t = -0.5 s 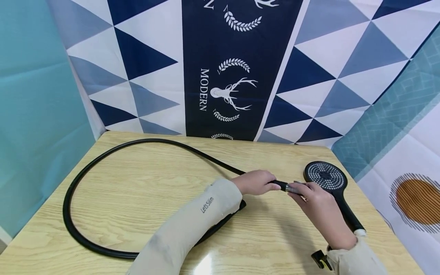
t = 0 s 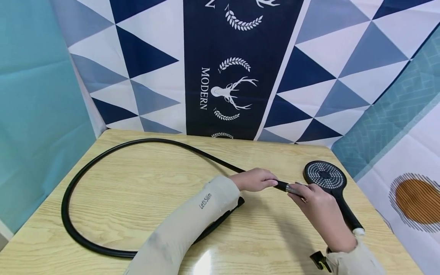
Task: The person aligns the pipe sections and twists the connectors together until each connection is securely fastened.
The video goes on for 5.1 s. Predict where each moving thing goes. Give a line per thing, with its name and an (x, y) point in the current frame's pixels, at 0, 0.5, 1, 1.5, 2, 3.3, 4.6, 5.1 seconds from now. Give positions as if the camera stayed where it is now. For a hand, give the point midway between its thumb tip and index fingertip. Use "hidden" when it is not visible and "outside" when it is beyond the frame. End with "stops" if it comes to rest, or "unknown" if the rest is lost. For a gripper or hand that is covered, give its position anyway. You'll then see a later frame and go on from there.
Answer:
small chrome pipe connector: (293, 190) (295, 193) (298, 199) (299, 200) (300, 198) (297, 197) (294, 199) (294, 199)
left hand: (284, 184) (284, 187) (285, 192) (286, 194) (287, 193) (285, 194) stops
right hand: (298, 190) (299, 192) (299, 197) (302, 200) (300, 196) (299, 197) (295, 198) (295, 200)

